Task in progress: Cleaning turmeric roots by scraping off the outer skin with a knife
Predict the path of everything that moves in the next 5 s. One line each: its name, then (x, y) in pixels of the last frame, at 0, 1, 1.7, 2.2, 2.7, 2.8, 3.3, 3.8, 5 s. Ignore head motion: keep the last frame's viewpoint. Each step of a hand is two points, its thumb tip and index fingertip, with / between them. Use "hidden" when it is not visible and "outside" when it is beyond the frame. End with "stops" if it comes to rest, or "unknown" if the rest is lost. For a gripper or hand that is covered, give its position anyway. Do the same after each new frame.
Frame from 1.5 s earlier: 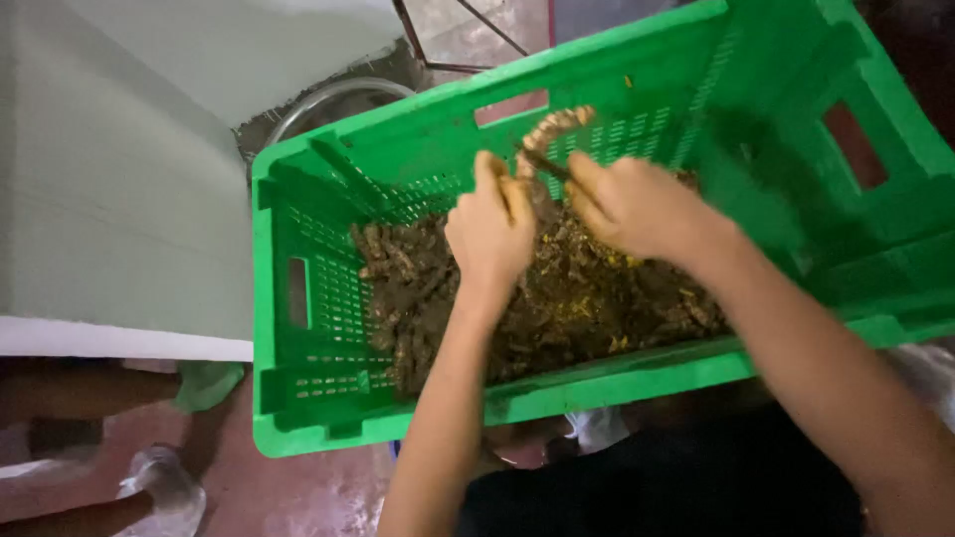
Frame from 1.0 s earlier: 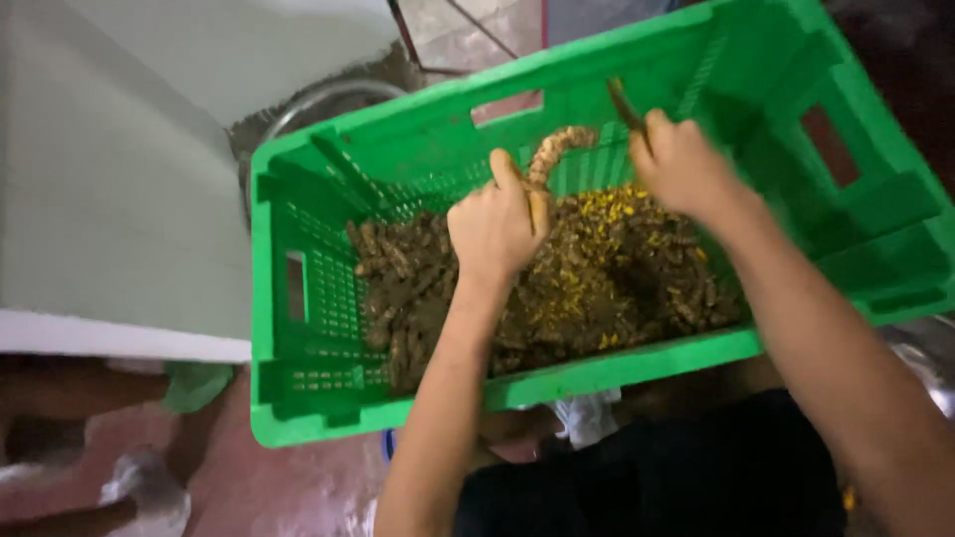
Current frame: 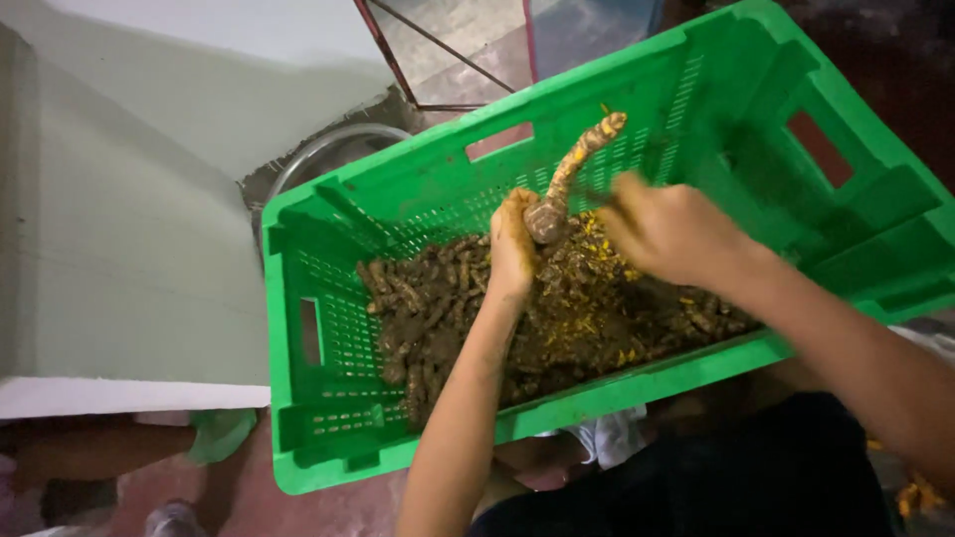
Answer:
curved turmeric root: (575, 158) (631, 177) (612, 195) (585, 192) (528, 199) (524, 198) (492, 183) (523, 191) (523, 191)
small knife with a wooden handle: (609, 201) (627, 208) (613, 203) (615, 234) (631, 185) (617, 197) (554, 220) (560, 259) (559, 247)
left hand: (523, 196)/(540, 209) (553, 191)/(549, 194) (542, 210)/(522, 222) (601, 217)/(577, 202) (524, 180)/(539, 166) (519, 181)/(534, 165) (486, 177)/(488, 111) (514, 167)/(538, 125) (509, 176)/(529, 139)
right hand: (605, 207)/(622, 210) (585, 184)/(593, 201) (575, 230)/(586, 223) (580, 240)/(581, 226) (598, 157)/(578, 154) (584, 180)/(596, 174) (546, 240)/(539, 182) (547, 299)/(560, 224) (541, 269)/(571, 220)

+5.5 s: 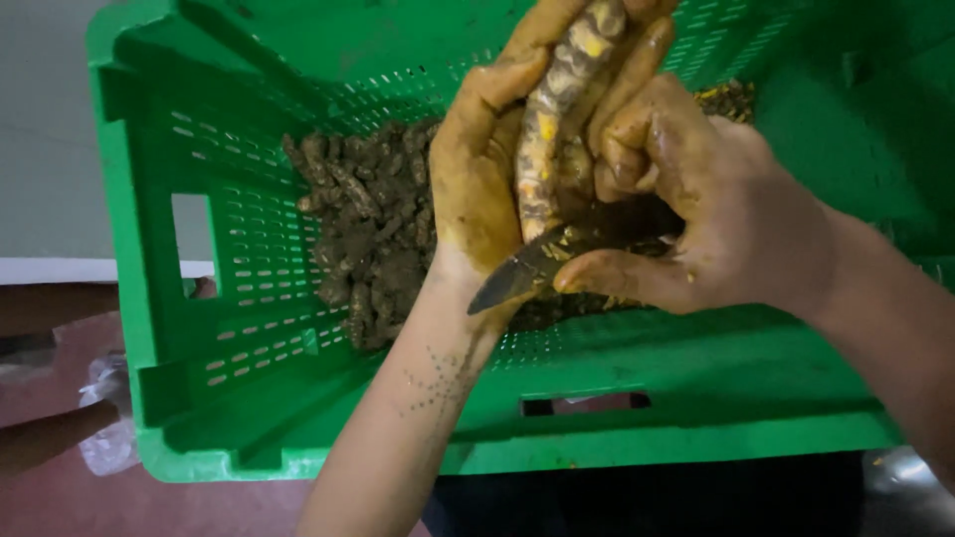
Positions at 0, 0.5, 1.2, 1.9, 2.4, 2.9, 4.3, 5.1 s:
curved turmeric root: (549, 116) (533, 124) (539, 105) (540, 116) (545, 116) (512, 110) (505, 105) (511, 111)
small knife with a wooden handle: (594, 239) (597, 157) (581, 180) (575, 188) (571, 217) (563, 185) (565, 168) (560, 137)
left hand: (537, 63)/outside (516, 74)/outside (523, 56)/(566, 18) (525, 68)/outside (526, 62)/outside (495, 55)/outside (485, 61)/outside (515, 72)/outside
right hand: (574, 281)/(621, 165) (568, 182)/(624, 89) (558, 212)/(607, 105) (553, 224)/(598, 133) (561, 238)/(553, 132) (541, 206)/(604, 153) (552, 188)/(540, 78) (534, 150)/(589, 111)

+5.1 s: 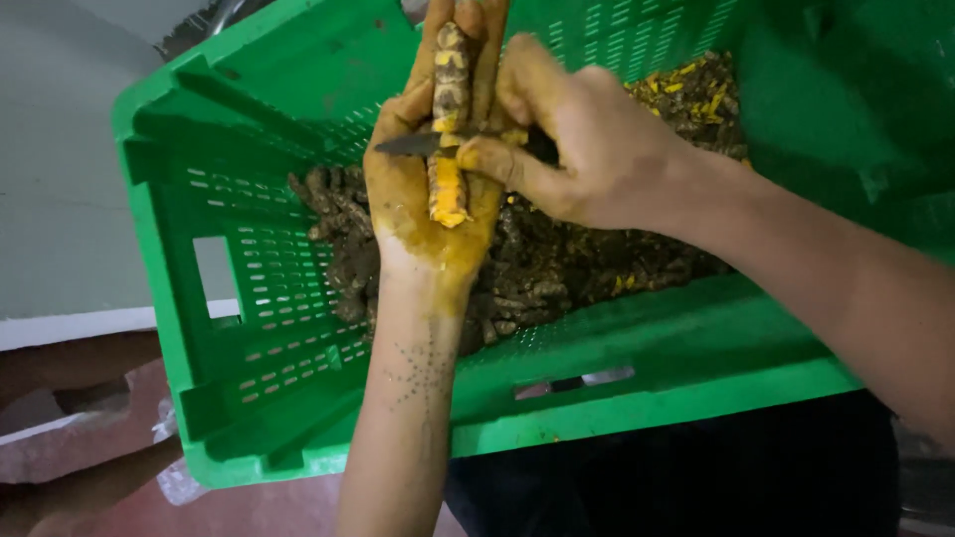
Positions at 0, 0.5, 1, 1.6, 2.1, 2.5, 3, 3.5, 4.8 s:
curved turmeric root: (448, 125) (449, 132) (447, 145) (462, 140) (454, 142) (456, 136) (490, 132) (476, 112) (453, 129)
small knife with a wooden handle: (489, 142) (498, 112) (512, 67) (494, 118) (498, 111) (501, 104) (499, 120) (576, 71) (520, 240)
left hand: (434, 94)/outside (405, 95)/(439, 22) (437, 109)/(437, 41) (426, 88)/(452, 39) (427, 94)/(448, 41) (430, 92)/(448, 39) (426, 68)/(430, 41) (451, 57)/(493, 0) (435, 89)/outside
right hand: (465, 156)/(514, 114) (479, 123)/(540, 86) (485, 91)/(549, 46) (467, 142)/(530, 91) (467, 136)/(525, 86) (467, 126)/(531, 81) (476, 122)/(534, 116) (499, 81)/(492, 83) (483, 302)/(517, 193)

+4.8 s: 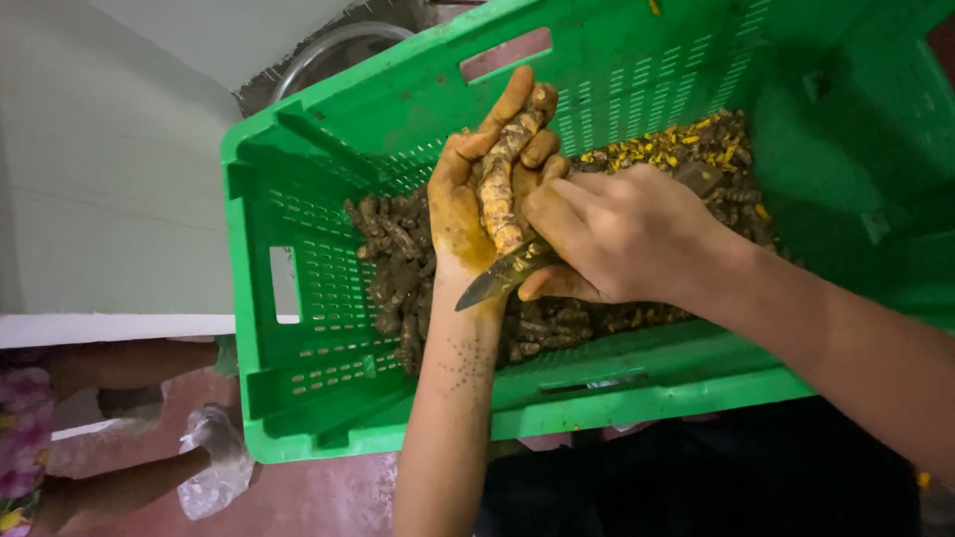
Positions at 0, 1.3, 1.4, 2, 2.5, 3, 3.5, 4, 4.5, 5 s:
curved turmeric root: (500, 164) (511, 142) (511, 136) (487, 152) (505, 162) (491, 154) (485, 164) (489, 157) (484, 165) (501, 177)
small knife with a wooden handle: (549, 249) (540, 212) (539, 209) (568, 169) (527, 211) (532, 221) (535, 157) (521, 221) (521, 181) (546, 138)
left hand: (489, 135)/(528, 72) (492, 128)/(528, 70) (492, 126)/(527, 65) (454, 129)/(491, 60) (473, 139)/(519, 74) (463, 135)/(514, 73) (441, 139)/(500, 78) (448, 136)/(507, 87) (443, 146)/(494, 91) (489, 149)/(509, 105)
right hand: (518, 295)/(548, 214) (539, 222)/(527, 168) (498, 226)/(520, 184) (574, 200)/(592, 119) (555, 203)/(544, 197) (587, 178)/(569, 187) (591, 147)/(575, 139) (556, 204)/(559, 205) (552, 178)/(556, 164) (585, 147)/(586, 138)

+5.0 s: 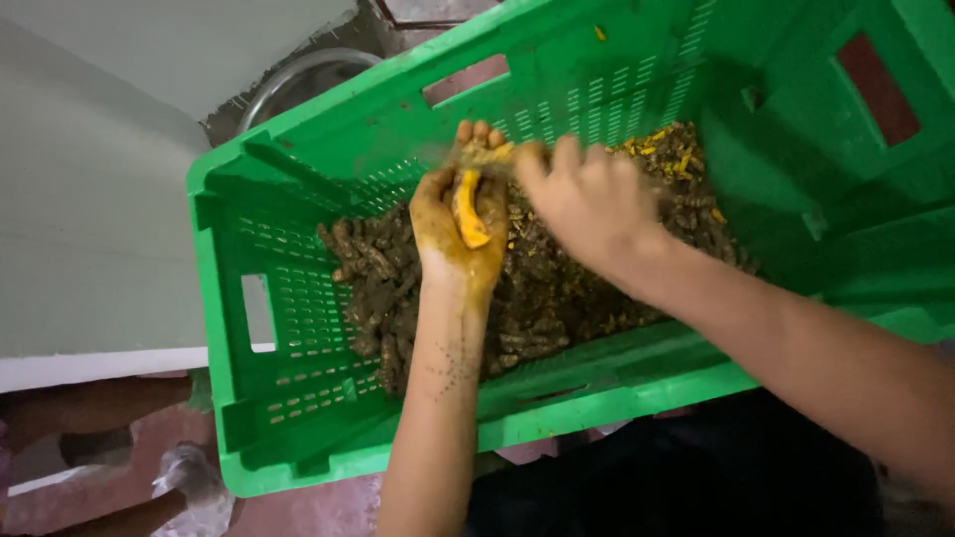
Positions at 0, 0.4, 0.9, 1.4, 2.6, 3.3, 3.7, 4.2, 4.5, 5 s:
curved turmeric root: (466, 194) (468, 193) (494, 192) (500, 194) (457, 175) (460, 200) (454, 191) (459, 197) (456, 198) (464, 206)
small knife with a wooden handle: (504, 157) (495, 189) (495, 192) (517, 161) (489, 215) (477, 192) (468, 247) (485, 194) (476, 226) (487, 198)
left hand: (453, 169)/(469, 126) (412, 171)/(468, 130) (435, 173)/(499, 136) (439, 172)/(493, 155) (430, 158)/(470, 113) (445, 159)/(480, 118) (440, 159)/(469, 119) (444, 157)/(478, 114) (443, 163)/(477, 121) (435, 170)/(475, 126)
right hand: (541, 163)/(542, 154) (535, 195)/(512, 169) (539, 194)/(520, 186) (558, 159)/(555, 160) (487, 234)/(498, 186) (491, 215)/(499, 197) (483, 251)/(484, 238) (507, 204)/(507, 197) (497, 230)/(501, 224) (511, 202)/(516, 206)

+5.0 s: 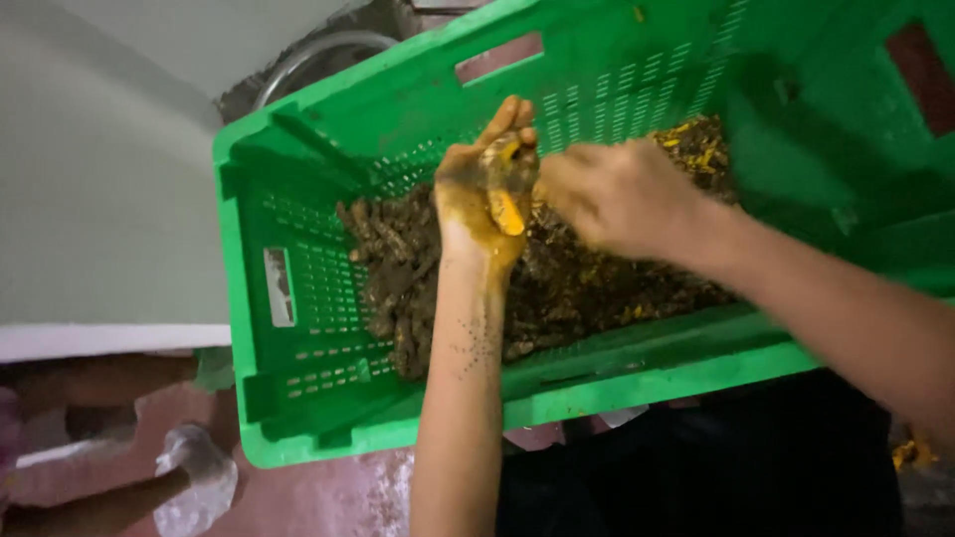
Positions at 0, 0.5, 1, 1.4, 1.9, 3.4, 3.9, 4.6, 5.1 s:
curved turmeric root: (498, 185) (496, 186) (487, 190) (484, 182) (484, 186) (514, 148) (521, 152) (551, 125) (558, 119)
small knife with a wooden handle: (525, 176) (526, 200) (525, 184) (520, 206) (526, 169) (527, 161) (558, 115) (562, 117) (574, 123)
left hand: (473, 146)/(514, 105) (478, 146)/(519, 112) (472, 156)/(508, 119) (473, 146)/(508, 107) (470, 146)/(503, 111) (504, 123)/(535, 76) (505, 115)/(532, 62) (543, 133)/(550, 72) (550, 145)/(546, 109)
right hand: (550, 181)/(554, 186) (542, 206)/(545, 197) (542, 211)/(531, 189) (550, 204)/(528, 213) (548, 176)/(521, 160) (537, 168)/(535, 175) (559, 136)/(600, 98) (598, 148)/(605, 105) (586, 134)/(610, 107)

